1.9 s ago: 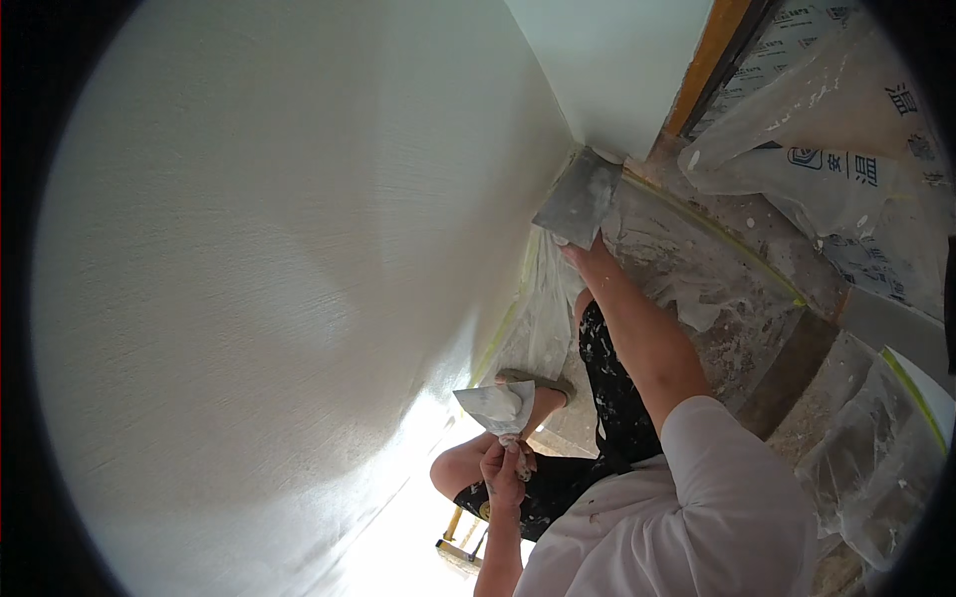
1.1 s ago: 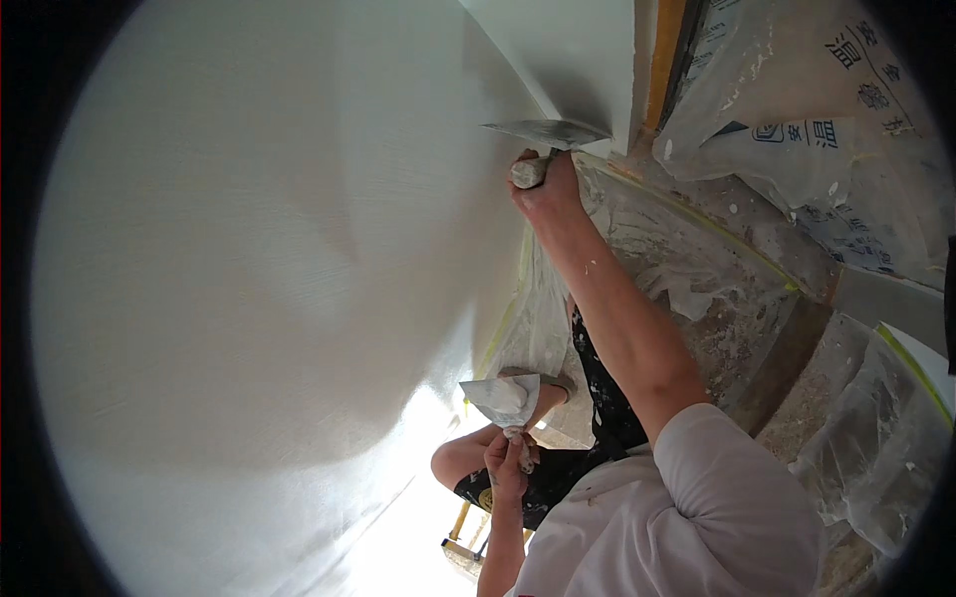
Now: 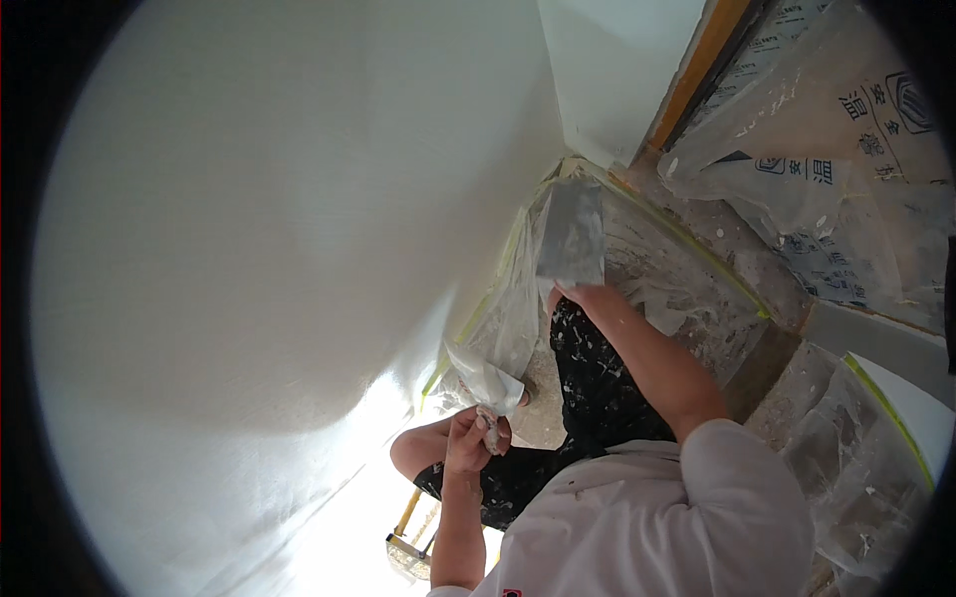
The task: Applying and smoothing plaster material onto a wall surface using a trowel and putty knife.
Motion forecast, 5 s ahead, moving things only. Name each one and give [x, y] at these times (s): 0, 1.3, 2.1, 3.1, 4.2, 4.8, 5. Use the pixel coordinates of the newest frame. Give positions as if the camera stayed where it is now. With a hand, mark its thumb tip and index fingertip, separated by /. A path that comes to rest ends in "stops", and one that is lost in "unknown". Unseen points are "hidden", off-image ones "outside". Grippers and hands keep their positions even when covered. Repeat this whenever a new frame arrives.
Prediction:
rectangular steel plastering trowel: [572, 234] [562, 200] [562, 151] [628, 321] [548, 182] [540, 129] [520, 144]
triangular putty knife: [487, 387] [507, 391] [503, 396] [497, 370] [499, 412] stops
left hand: [477, 421]/[494, 420] [492, 421]/[509, 424] [491, 426]/[508, 429] [481, 403]/[500, 404] [488, 441]/[504, 442] stops
right hand: [574, 229]/[560, 221] [568, 200]/[556, 189] [575, 155]/[563, 154] [647, 311]/[647, 306] [561, 180]/[550, 168] [556, 134]/[540, 131] [545, 142]/[524, 134]

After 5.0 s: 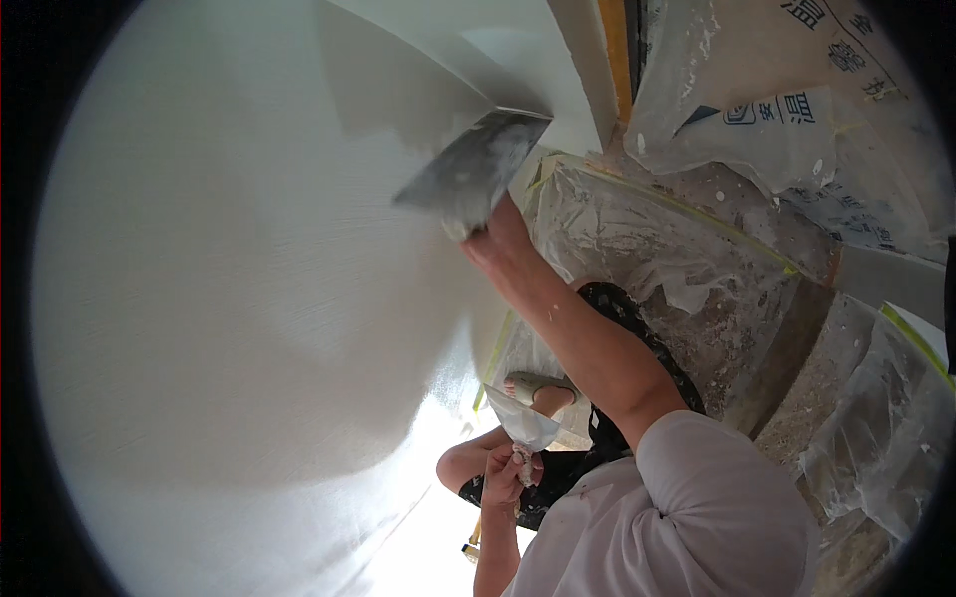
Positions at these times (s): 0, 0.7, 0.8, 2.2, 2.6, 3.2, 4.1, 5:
rectangular steel plastering trowel: [474, 170] [532, 188] [531, 185] [464, 116] [530, 338] [515, 229] [500, 211] [519, 199]
triangular putty knife: [523, 425] [525, 427] [524, 425] [519, 429] [486, 423] [466, 432] [489, 432] [492, 432]
left hand: [515, 455]/[531, 456] [514, 456]/[531, 456] [515, 455]/[531, 454] [511, 461]/[528, 459] [481, 454]/[499, 449] [467, 462]/[489, 453] [486, 462]/[506, 455] [488, 462]/[507, 457]
right hand: [497, 161]/[476, 159] [542, 185]/[529, 176] [539, 183]/[527, 175] [486, 130]/[467, 129] [549, 330]/[538, 327] [526, 226]/[538, 230] [512, 203]/[523, 210] [528, 195]/[538, 200]

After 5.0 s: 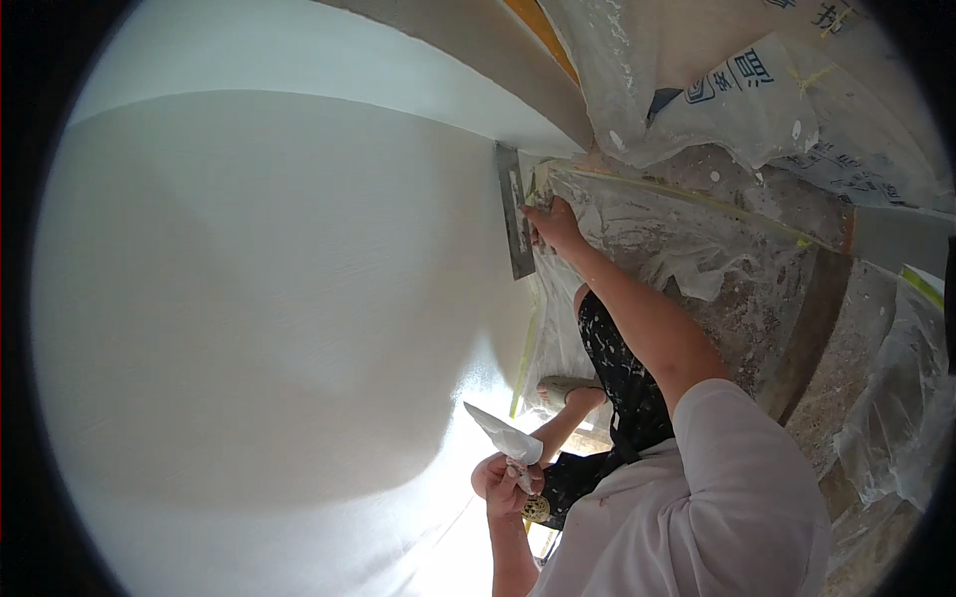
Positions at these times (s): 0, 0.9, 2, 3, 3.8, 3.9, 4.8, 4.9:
rectangular steel plastering trowel: [517, 210] [493, 229] [602, 343] [572, 400] [605, 204] [606, 178] [619, 160] [622, 156]
triangular putty knife: [509, 440] [512, 437] [511, 399] [492, 379] [530, 387] [533, 390] [542, 388] [543, 388]
left hand: [507, 469]/[526, 463] [511, 469]/[527, 464] [506, 437]/[521, 434] [505, 420]/[496, 407] [541, 420]/[553, 414] [543, 422]/[555, 416] stops
right hand: [524, 206]/[536, 209] [508, 230]/[517, 227] [608, 331]/[618, 324] [603, 455]/[585, 413] [601, 249]/[600, 213] [597, 214]/[599, 180] [621, 198]/[622, 160] [620, 194]/[620, 155]

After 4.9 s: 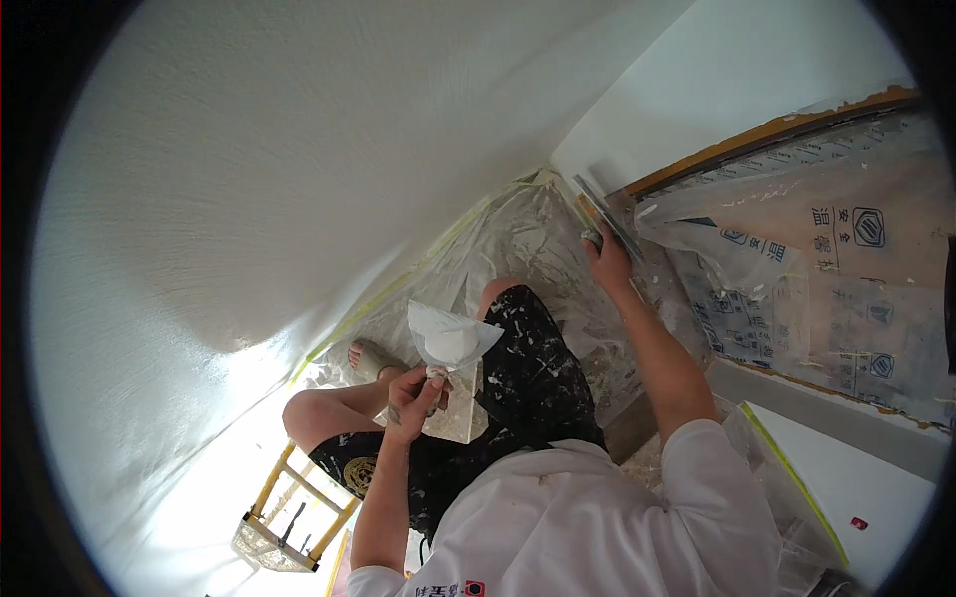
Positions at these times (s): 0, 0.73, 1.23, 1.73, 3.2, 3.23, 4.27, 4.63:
rectangular steel plastering trowel: [608, 219] [645, 200] [675, 248] [599, 324] [591, 300] [600, 294] [617, 171] [590, 160]
triangular putty knife: [448, 342] [456, 342] [525, 351] [491, 328] [497, 342] [492, 342] [497, 351] [488, 353]
left hand: [438, 379]/[447, 378] [445, 381]/[454, 382] [494, 387]/[503, 391] [466, 363]/[482, 373] [479, 376]/[491, 384] [474, 376]/[487, 384] [472, 383]/[483, 386] [466, 385]/[478, 387]
right hand: [584, 240]/[604, 218] [616, 220]/[634, 201] [692, 285]/[682, 272] [627, 300]/[602, 319] [619, 316]/[603, 336] [617, 307]/[601, 330] [608, 204]/[619, 184] [574, 184]/[584, 167]

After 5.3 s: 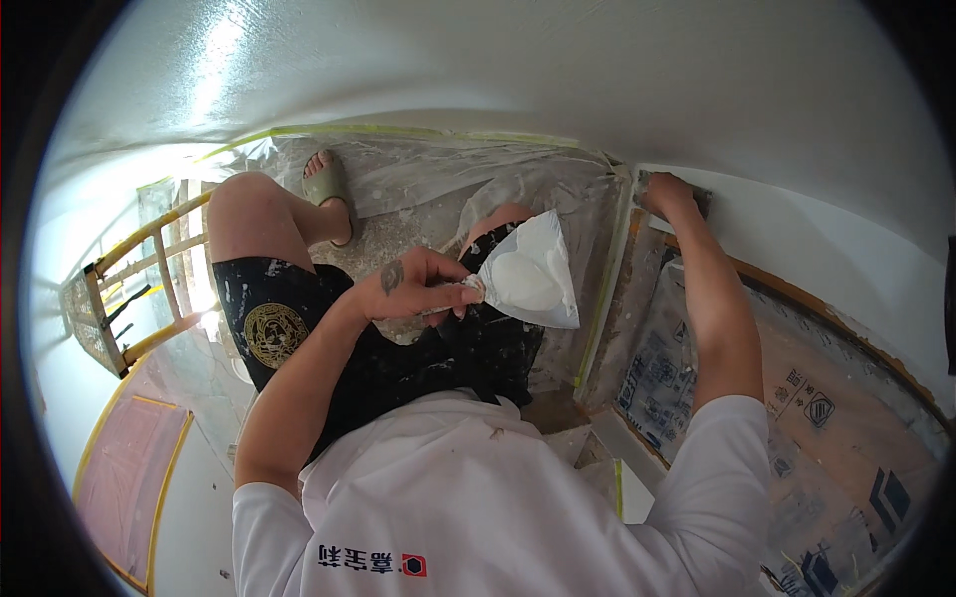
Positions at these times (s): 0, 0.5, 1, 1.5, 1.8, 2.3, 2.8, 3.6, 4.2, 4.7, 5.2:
rectangular steel plastering trowel: [672, 196] [699, 212] [710, 279] [610, 364] [641, 277] [681, 180] [696, 204] [659, 294] [587, 279] [589, 308] [598, 322]
triangular putty knife: [523, 278] [527, 286] [525, 284] [558, 316] [509, 266] [460, 259] [478, 264] [528, 273] [638, 283] [574, 233] [503, 217]
left hand: [474, 295]/[473, 304] [477, 302]/[478, 306] [479, 301]/[477, 310] [522, 328]/[512, 338] [470, 287]/[467, 302] [430, 284]/[429, 297] [448, 281]/[447, 294] [488, 287]/[480, 294] [582, 287]/[605, 274] [523, 205]/[548, 204] [457, 245]/[449, 259]
right hand: [657, 198]/[657, 191] [684, 218]/[683, 208] [720, 293]/[730, 286] [620, 372]/[604, 360] [652, 277]/[620, 276] [658, 158]/[652, 157] [677, 181]/[689, 183] [662, 306]/[661, 299] [585, 290]/[565, 252] [575, 308]/[576, 264] [579, 330]/[594, 283]

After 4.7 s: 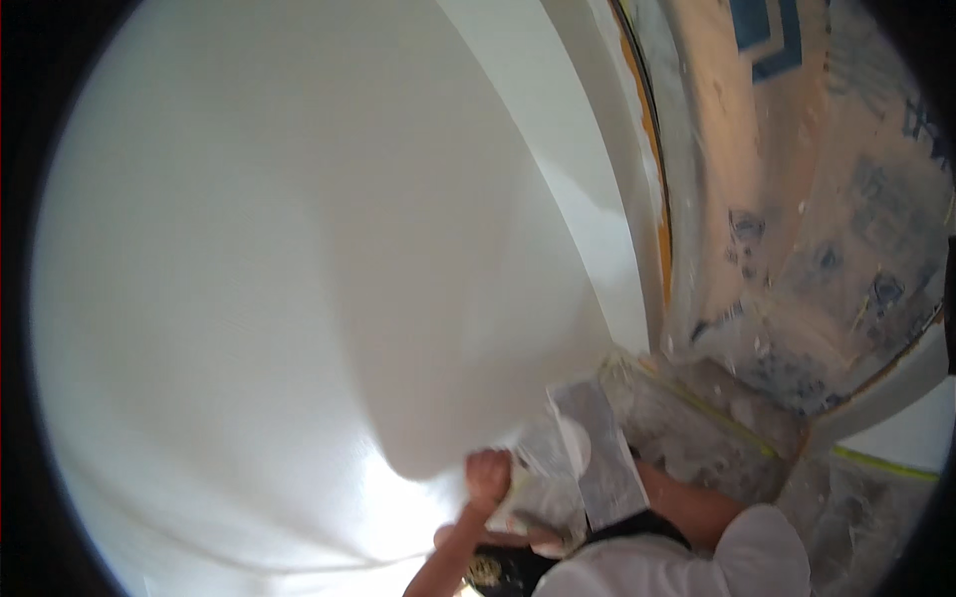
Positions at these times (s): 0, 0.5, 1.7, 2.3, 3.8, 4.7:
rectangular steel plastering trowel: [597, 451] [586, 455] [589, 437] [618, 325] [616, 300] [610, 273]
triangular putty knife: [538, 445] [520, 467] [535, 420] [527, 488] [542, 499] [540, 500]
left hand: [507, 460]/[508, 452] [509, 488]/[520, 495] [529, 450]/[529, 444] [521, 510]/[514, 507] [536, 521]/[532, 521] [538, 522]/[539, 523]
right hand: [575, 462]/[570, 447] [565, 469]/[562, 448] [596, 464]/[594, 439] [591, 336]/[597, 333] [593, 322]/[596, 313] [585, 298]/[585, 291]

